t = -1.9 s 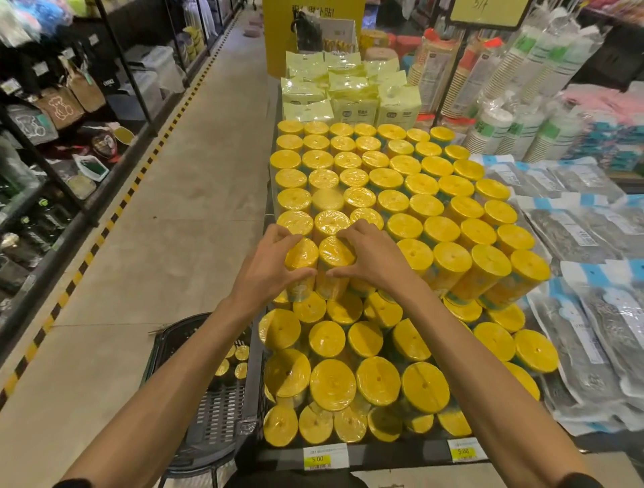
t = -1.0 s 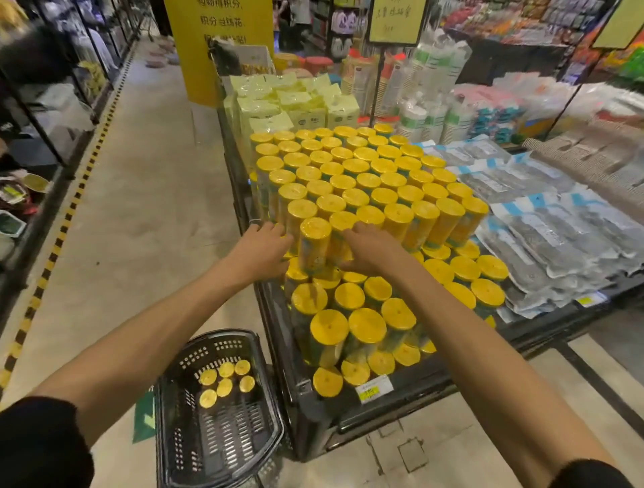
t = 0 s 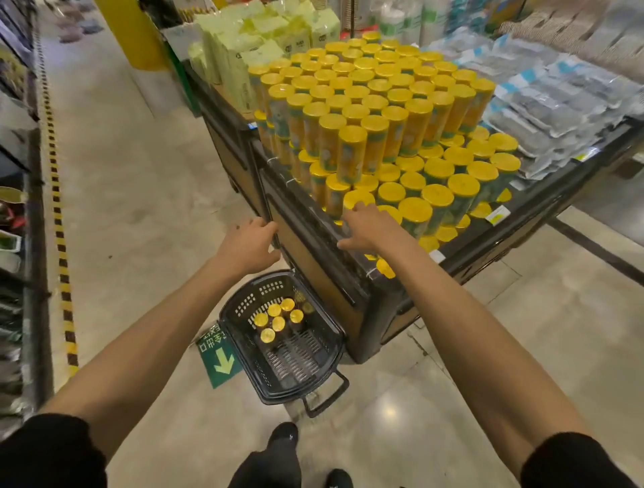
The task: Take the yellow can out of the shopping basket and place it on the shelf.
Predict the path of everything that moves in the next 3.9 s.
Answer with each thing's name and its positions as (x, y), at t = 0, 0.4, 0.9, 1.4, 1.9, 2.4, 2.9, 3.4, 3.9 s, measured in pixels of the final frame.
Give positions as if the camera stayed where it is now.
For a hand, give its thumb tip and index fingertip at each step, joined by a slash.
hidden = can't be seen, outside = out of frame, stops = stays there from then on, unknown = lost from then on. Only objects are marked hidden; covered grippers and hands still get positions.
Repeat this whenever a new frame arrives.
yellow can: (279, 324) (279, 324) (279, 324) (279, 324) (279, 324) (282, 324) (280, 324) (270, 320) (229, 309)
yellow can: (297, 317) (297, 317) (297, 317) (297, 317) (297, 317) (293, 316) (293, 319) (291, 326) (267, 318)
left hand: (281, 248)/(277, 228) (234, 253)/(236, 235) (223, 289)/(228, 277) (260, 312)/(257, 304) (280, 324)/(276, 316) (284, 330)/(282, 316) (281, 331)/(282, 316) (269, 327)/(273, 310) (227, 320)/(234, 299)
right hand: (338, 244)/(350, 222) (281, 261)/(297, 241) (260, 297)/(277, 287) (275, 316)/(286, 307) (288, 321)/(296, 312) (292, 323)/(295, 309) (290, 327)/(296, 311) (285, 329)/(298, 318) (255, 322)/(277, 307)

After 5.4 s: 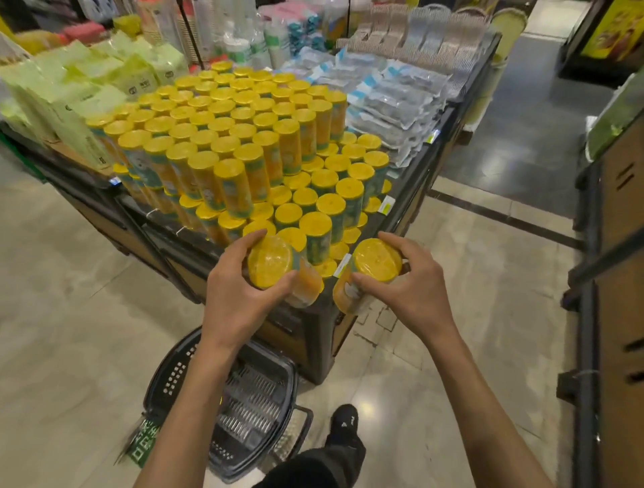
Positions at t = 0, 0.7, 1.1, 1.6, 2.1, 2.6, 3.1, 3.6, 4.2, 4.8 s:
yellow can: (282, 270) (376, 152) (399, 120) (367, 107) (350, 106) (350, 107) (362, 113) (362, 113) hidden hidden
yellow can: (368, 271) (416, 164) (419, 127) (380, 103) (357, 105) (355, 106) (350, 100) (350, 100) hidden hidden
left hand: (296, 273)/(265, 230) (379, 166)/(350, 146) (395, 133)/(368, 114) (370, 118)/(345, 102) (358, 117)/(335, 99) (358, 118)/(334, 102) (336, 138)/(314, 131) (323, 230)/(291, 238) (231, 487)/outside outside
right hand: (353, 277)/(378, 232) (406, 171)/(413, 142) (414, 134)/(407, 111) (378, 111)/(367, 93) (358, 114)/(344, 100) (358, 113)/(344, 97) (346, 106)/(327, 96) (329, 194)/(292, 188) (226, 389)/(166, 380) (41, 405)/(6, 380)

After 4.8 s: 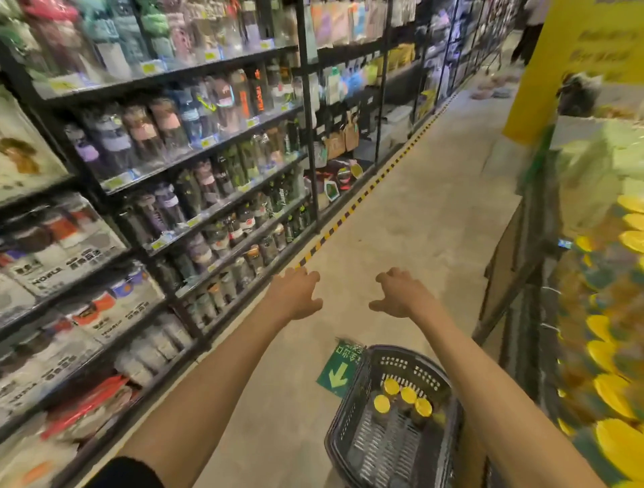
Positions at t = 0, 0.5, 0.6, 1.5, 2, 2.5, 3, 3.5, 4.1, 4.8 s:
yellow can: (381, 405) (381, 405) (381, 405) (381, 405) (381, 405) (382, 405) (382, 410) (384, 408) (387, 370) (430, 412)
yellow can: (424, 409) (424, 409) (424, 409) (424, 409) (424, 409) (420, 404) (416, 409) (409, 425) (398, 419) outside
left hand: (322, 299)/(316, 275) (361, 280)/(366, 265) (368, 281)/(376, 268) (375, 370)/(383, 365) (383, 404)/(393, 395) (381, 412)/(395, 405) (375, 414)/(388, 407) (377, 409)/(386, 404) (382, 377)/(390, 363) (425, 423)/(439, 383)
right hand: (369, 304)/(379, 278) (396, 302)/(413, 290) (397, 304)/(417, 296) (403, 383)/(418, 389) (413, 409)/(427, 408) (412, 409)/(426, 403) (411, 418)/(426, 408) (399, 423)/(419, 426) (388, 410)/(413, 426) outside

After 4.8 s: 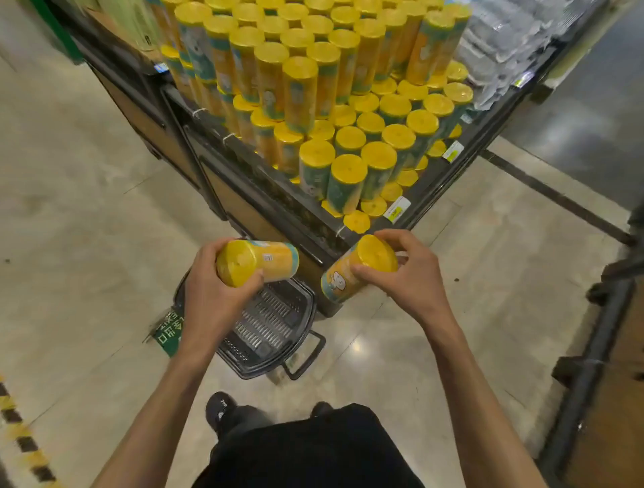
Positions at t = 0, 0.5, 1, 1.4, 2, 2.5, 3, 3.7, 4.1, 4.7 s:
yellow can: (257, 262) (331, 207) (374, 127) (385, 90) (390, 59) (387, 61) (391, 57) (391, 61) (391, 61) hidden
yellow can: (359, 267) (439, 220) (445, 136) (441, 71) (419, 40) (412, 44) (416, 40) (418, 48) (418, 48) hidden
left hand: (262, 272)/(235, 241) (342, 212)/(310, 173) (388, 125)/(359, 89) (406, 88)/(382, 55) (414, 53)/(387, 23) (412, 50)/(385, 25) (416, 37)/(387, 23) (303, 138)/(262, 128) (217, 257)/(165, 250) (99, 287)/(67, 281)
right hand: (353, 267)/(375, 234) (437, 216)/(459, 175) (443, 129)/(456, 90) (440, 68)/(440, 30) (424, 51)/outside (417, 51)/(402, 3) (415, 37)/(395, 9) (330, 91)/(303, 68) (255, 188)/(224, 161) (163, 232)/(148, 210)

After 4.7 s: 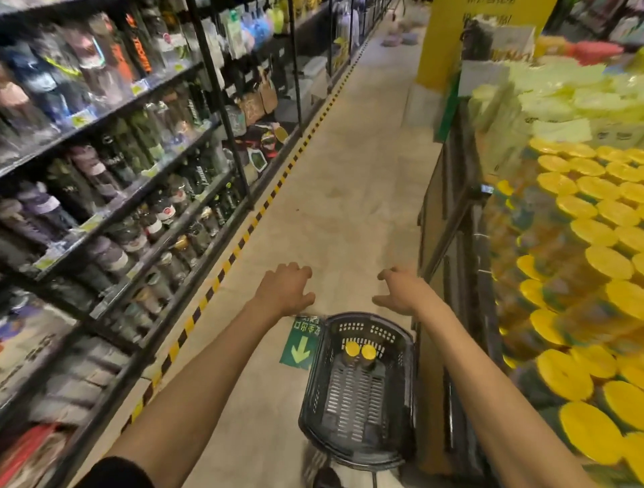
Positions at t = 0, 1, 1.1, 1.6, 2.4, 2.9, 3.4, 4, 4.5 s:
yellow can: (352, 350) (352, 350) (352, 350) (352, 350) (355, 350) (352, 351) (355, 349) (335, 311) (344, 345)
yellow can: (368, 353) (368, 353) (368, 353) (368, 353) (367, 348) (369, 353) (372, 366) (370, 362) (376, 448)
left hand: (313, 292)/(307, 272) (345, 312)/(346, 304) (347, 323)/(347, 316) (353, 351)/(353, 341) (352, 360)/(357, 344) (349, 357)/(356, 344) (350, 356)/(356, 340) (326, 321)/(343, 302) (335, 356)/(357, 322)
right hand: (372, 298)/(380, 275) (371, 322)/(384, 320) (372, 329)/(386, 325) (374, 353)/(381, 349) (363, 352)/(373, 340) (363, 359)/(375, 349) (360, 365)/(379, 361) (355, 353)/(388, 360) (358, 432)/(415, 454)

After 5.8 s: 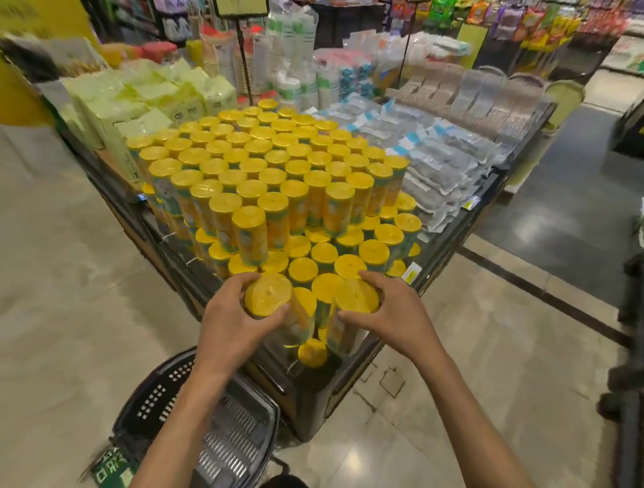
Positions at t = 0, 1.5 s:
yellow can: (278, 305) (300, 226)
yellow can: (351, 310) (321, 211)
left hand: (291, 309)/(262, 276) (313, 223)/(284, 206)
right hand: (338, 313)/(359, 268) (321, 219)/(307, 194)

